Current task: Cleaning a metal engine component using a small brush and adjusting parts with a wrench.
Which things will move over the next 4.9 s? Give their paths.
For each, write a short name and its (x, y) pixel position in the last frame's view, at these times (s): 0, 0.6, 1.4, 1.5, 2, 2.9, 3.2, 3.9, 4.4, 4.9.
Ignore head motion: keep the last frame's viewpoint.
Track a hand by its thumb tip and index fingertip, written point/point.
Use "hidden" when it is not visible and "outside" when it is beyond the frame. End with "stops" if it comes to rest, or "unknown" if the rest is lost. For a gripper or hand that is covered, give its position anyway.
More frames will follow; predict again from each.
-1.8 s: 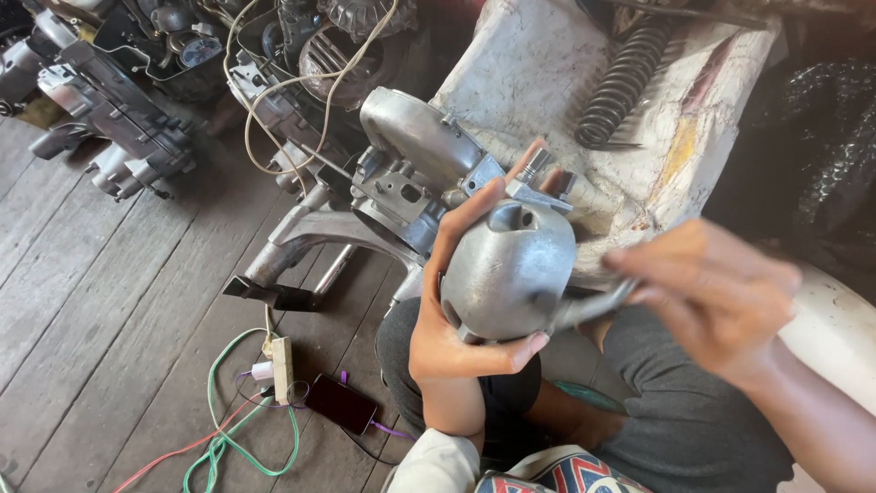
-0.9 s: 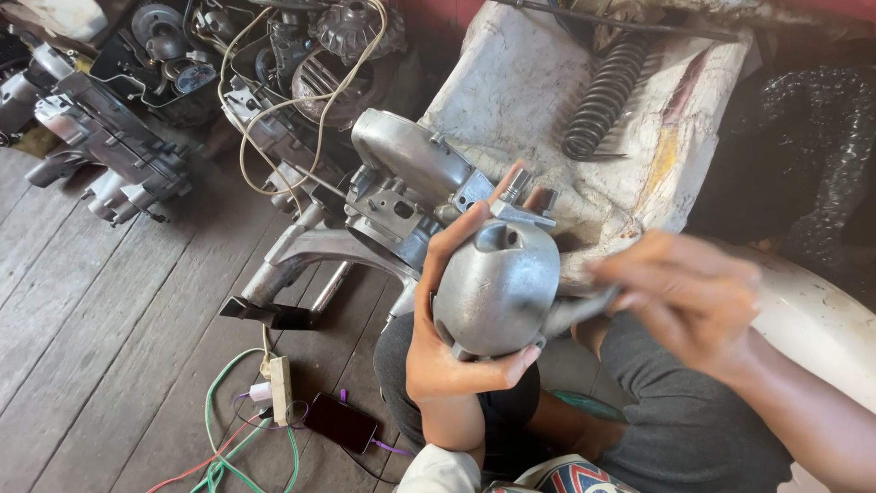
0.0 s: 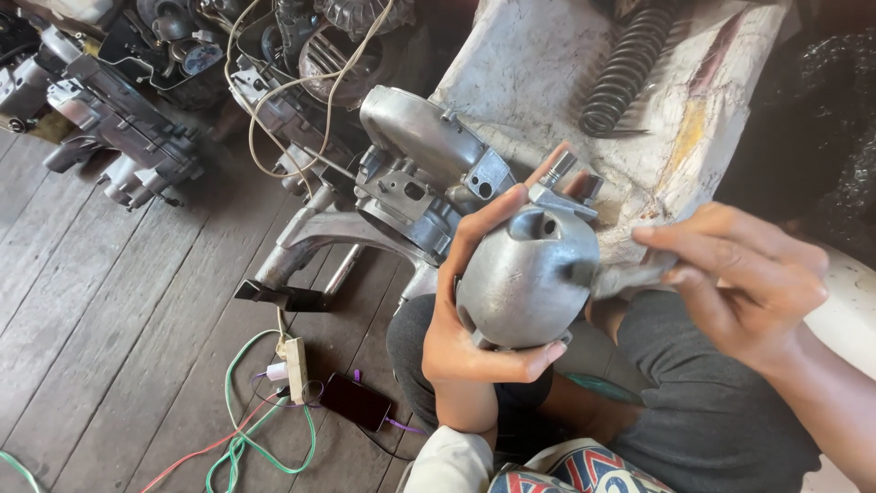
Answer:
domed silver metal engine component: (530, 267) (537, 251) (534, 301) (539, 312) (566, 329) (597, 271) (597, 265) (599, 266) (599, 262) (538, 250)
small grey toothbrush: (637, 274) (633, 269) (649, 258) (656, 284) (650, 305) (640, 251) (636, 242) (653, 240) (677, 240) (626, 349)
left hand: (553, 366)/(524, 195) (559, 347)/(529, 183) (474, 240)/(569, 194) (488, 247)/(584, 208) (587, 331)/(545, 273) (601, 375)/(547, 195) (598, 370)/(576, 197) (606, 367)/(610, 212) (604, 358)/(601, 204) (592, 325)/(534, 205)
right hand: (652, 275)/(638, 247) (649, 271)/(639, 242) (665, 261)/(653, 222) (673, 279)/(655, 245) (661, 295)/(659, 256) (652, 259)/(652, 222) (648, 252)/(654, 220) (659, 248)/(660, 224) (682, 244)/(671, 220) (648, 321)/(650, 301)

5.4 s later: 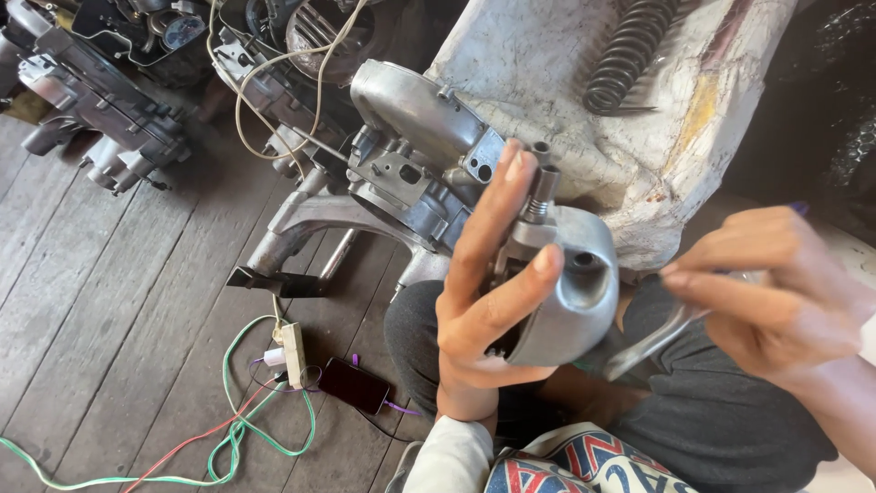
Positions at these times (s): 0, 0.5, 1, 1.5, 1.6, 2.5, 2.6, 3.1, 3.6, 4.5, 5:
domed silver metal engine component: (558, 277) (555, 263) (552, 248) (562, 218) (575, 213) (553, 180) (559, 181) (564, 175) (553, 173) (555, 216) (569, 215)
small grey toothbrush: (660, 337) (659, 306) (673, 260) (638, 278) (635, 270) (702, 234) (675, 244) (617, 240) (677, 234) (654, 257) (652, 244)
left hand: (625, 304)/(576, 261) (578, 270)/(530, 222) (547, 348)/(536, 173) (611, 323)/(570, 161) (604, 355)/(582, 164) (589, 263)/(570, 140) (584, 270)/(567, 137) (579, 279)/(568, 143) (572, 262)/(550, 130) (598, 254)/(420, 229) (617, 248)/(456, 209)
right hand: (684, 274)/(680, 281) (688, 263)/(681, 263) (695, 241)/(699, 236) (676, 271)/(680, 256) (665, 267)/(674, 250) (715, 251)/(740, 224) (701, 254)/(719, 232) (649, 264)/(655, 234) (689, 243)/(712, 227) (674, 251)/(686, 236) (656, 267)/(671, 242)

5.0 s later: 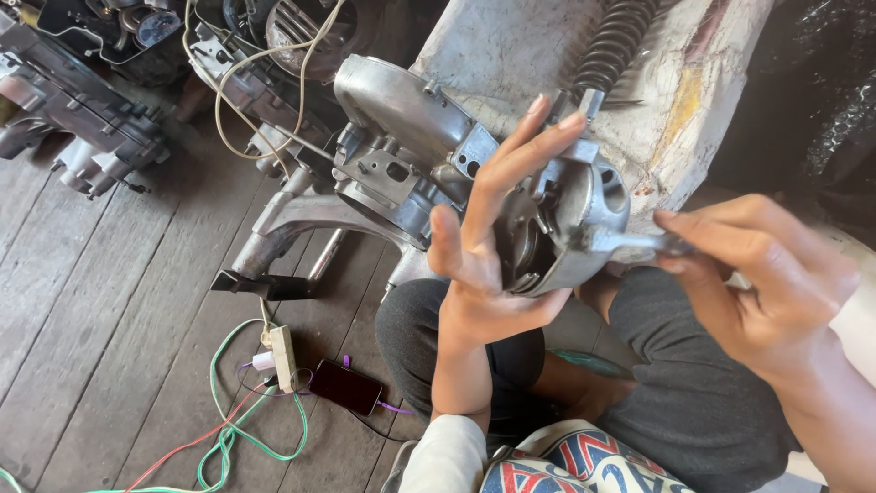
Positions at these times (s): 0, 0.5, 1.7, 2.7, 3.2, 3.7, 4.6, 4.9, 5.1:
domed silver metal engine component: (565, 216) (574, 224) (556, 203) (572, 197) (564, 187) (556, 204) (556, 209) (553, 224) (563, 251)
small grey toothbrush: (646, 242) (617, 287) (677, 223) (616, 294) (609, 260) (638, 264) (643, 248) (683, 223) (718, 232)
left hand: (612, 247)/(450, 214) (622, 281)/(577, 184) (572, 297)/(531, 142) (584, 322)/(526, 179) (572, 310)/(521, 183) (552, 319)/(500, 197) (549, 323)/(497, 211) (536, 337)/(488, 224) (552, 364)/(497, 258)
right hand: (650, 265)/(665, 240) (646, 283)/(666, 255) (664, 244)/(699, 225) (647, 287)/(669, 259) (649, 262)/(665, 233) (651, 271)/(669, 238) (657, 258)/(682, 231) (675, 240)/(702, 213) (719, 273)/(720, 224)

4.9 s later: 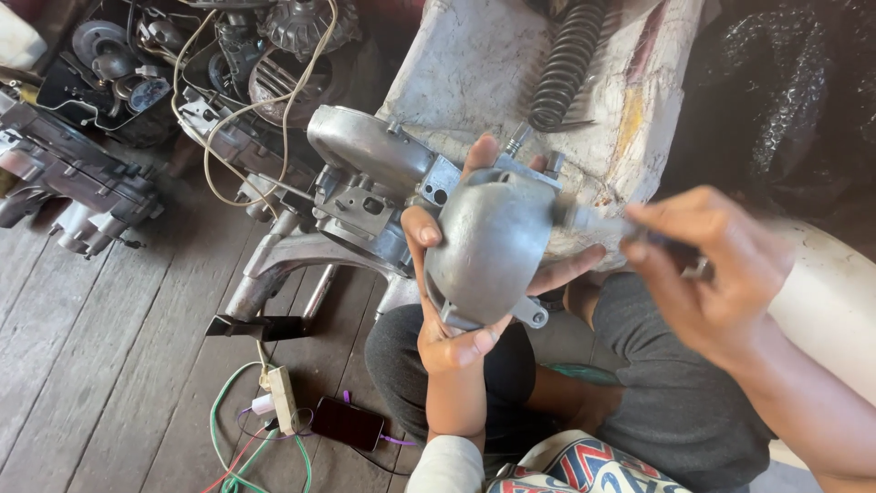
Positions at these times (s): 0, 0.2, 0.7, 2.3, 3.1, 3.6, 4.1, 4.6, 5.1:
domed silver metal engine component: (493, 242) (504, 265) (584, 372) (631, 318) (606, 327) (597, 358) (593, 342) (626, 336) (627, 328)
small grey toothbrush: (623, 229) (648, 234) (609, 294) (680, 304) (652, 305) (640, 328) (711, 343) (666, 388) (671, 375)
left hand: (492, 344)/(435, 248) (507, 367)/(446, 276) (643, 491)/(601, 486) unknown
right hand: (620, 245)/(636, 219) (652, 271)/(651, 227) (643, 382)/(591, 315) (678, 349)/(665, 351) (652, 354)/(640, 366) (625, 376)/(605, 354) (723, 367)/(711, 336) (696, 389)/(703, 392) (705, 390)/(711, 384)

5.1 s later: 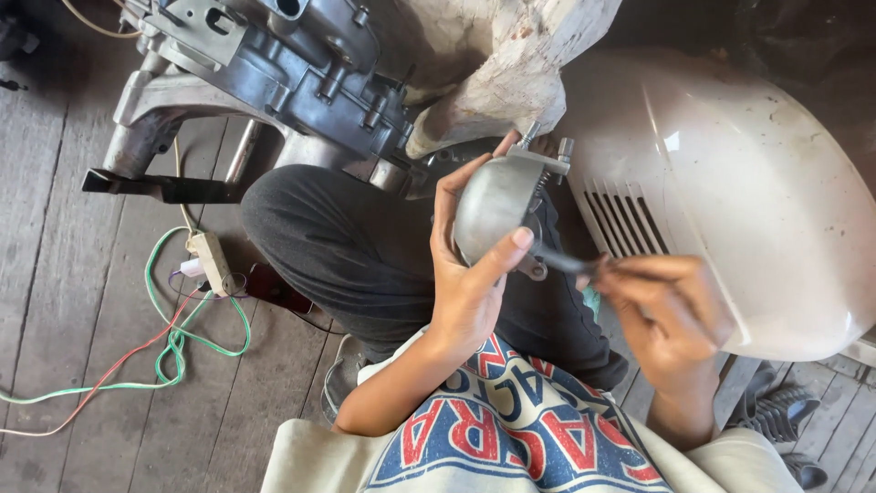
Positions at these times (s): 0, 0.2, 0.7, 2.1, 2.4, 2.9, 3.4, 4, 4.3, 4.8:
domed silver metal engine component: (504, 208) (515, 208) (534, 218) (526, 208) (528, 213) (530, 222) (534, 223) (537, 234) (550, 240) (561, 248)
small grey toothbrush: (569, 264) (583, 254) (567, 286) (670, 245) (647, 206) (586, 221) (589, 227) (647, 263) (680, 268) (698, 289)
left hand: (524, 240)/(492, 164) (538, 248)/(506, 167) (544, 258)/(531, 171) (525, 233)/(522, 153) (517, 231)/(527, 154) (504, 229)/(531, 163) (512, 239)/(538, 165) (520, 262)/(542, 176) (537, 273)/(562, 185) (559, 280)/(574, 194)
right hand: (603, 280)/(609, 273) (615, 278)/(621, 272) (607, 291)/(609, 286) (674, 261)/(684, 233) (547, 312)/(662, 159) (483, 296)/(633, 153) (493, 301)/(580, 183) (520, 283)/(607, 210) (538, 283)/(630, 227) (553, 290)/(642, 236)

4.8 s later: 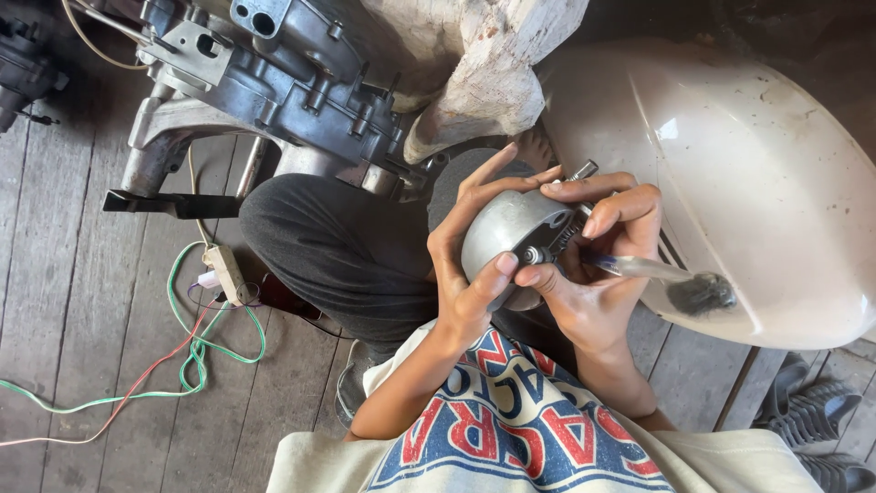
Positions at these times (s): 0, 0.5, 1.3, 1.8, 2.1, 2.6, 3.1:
domed silver metal engine component: (520, 238) (534, 234) (499, 201) (521, 196) (516, 192) (529, 186) (534, 185)
small grey toothbrush: (650, 271) (676, 255) (618, 226) (536, 249) (549, 224) (560, 223) (585, 203)
left hand: (516, 268)/(533, 187) (547, 273)/(547, 198) (444, 180)/(516, 123) (473, 159)/(568, 151) (469, 166)/(556, 149) (490, 168)/(576, 134) (494, 167)/(597, 140)
right hand: (513, 279)/(597, 223) (544, 241)/(607, 216) (624, 249)/(617, 226) (556, 252)/(569, 243) (575, 238)/(582, 240) (585, 240)/(594, 238) (591, 235)/(596, 229)

